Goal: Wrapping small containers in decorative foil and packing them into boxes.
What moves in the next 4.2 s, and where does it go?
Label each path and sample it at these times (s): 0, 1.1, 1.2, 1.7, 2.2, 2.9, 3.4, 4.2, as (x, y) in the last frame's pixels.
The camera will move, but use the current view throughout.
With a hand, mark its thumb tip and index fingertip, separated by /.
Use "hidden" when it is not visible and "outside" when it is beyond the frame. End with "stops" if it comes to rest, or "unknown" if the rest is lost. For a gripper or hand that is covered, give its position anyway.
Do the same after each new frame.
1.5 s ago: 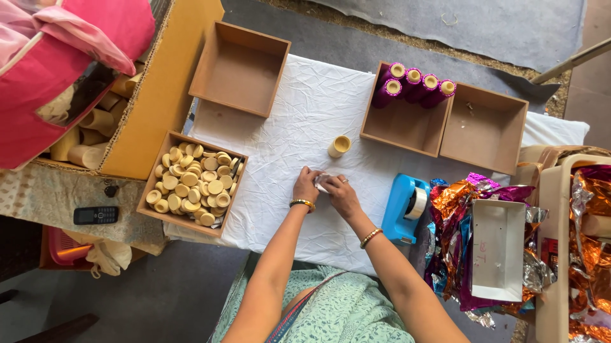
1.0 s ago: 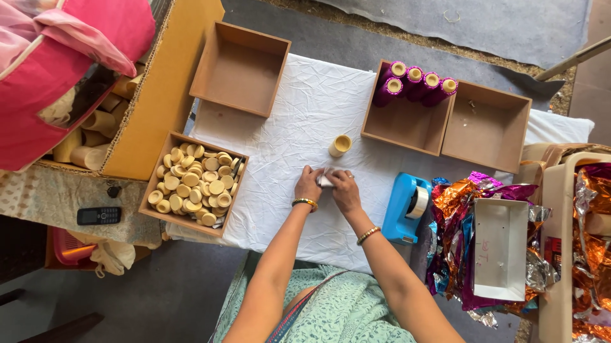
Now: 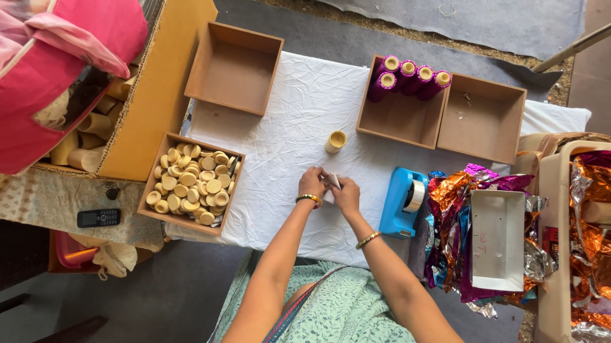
small white paper piece: (332, 183) (330, 182) (330, 182) (340, 186) (342, 178) (349, 168) (341, 183) (333, 188)
right hand: (332, 185)/(332, 179) (336, 184)/(330, 172) (336, 182)/(329, 170) (334, 182)/(338, 172) (340, 182)/(339, 171) (353, 173)/(351, 165) (340, 185)/(342, 180) (342, 194)/(332, 186)

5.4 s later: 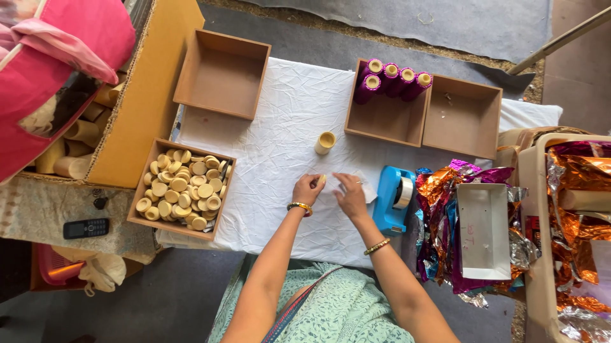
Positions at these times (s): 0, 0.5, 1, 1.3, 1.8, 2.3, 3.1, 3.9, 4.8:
left hand: (325, 183)/(321, 177) (307, 186)/(299, 166) (258, 225)/(238, 209) (256, 224)/(234, 209) (246, 234)/(243, 233) (249, 198)/(241, 206) (225, 181)/(223, 174) (295, 195)/(290, 195) (316, 201)/(313, 202)
right hand: (334, 190)/(335, 172) (316, 188)/(315, 171) (319, 185)/(322, 174) (320, 185)/(322, 174) (317, 181)/(323, 169) (325, 262)/(320, 250) (350, 283)/(333, 266) (459, 212)/(463, 209) (467, 171)/(464, 171)

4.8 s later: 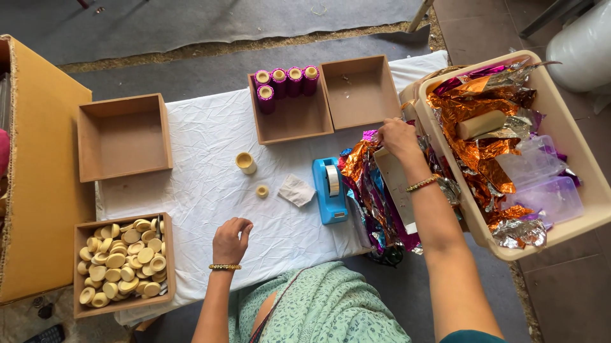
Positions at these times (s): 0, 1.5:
purple foil sheet: (374, 136) (171, 197)
left hand: (251, 225)/(249, 226) (161, 218)/(161, 220)
right hand: (383, 140)/(380, 141) (282, 211)/(271, 201)

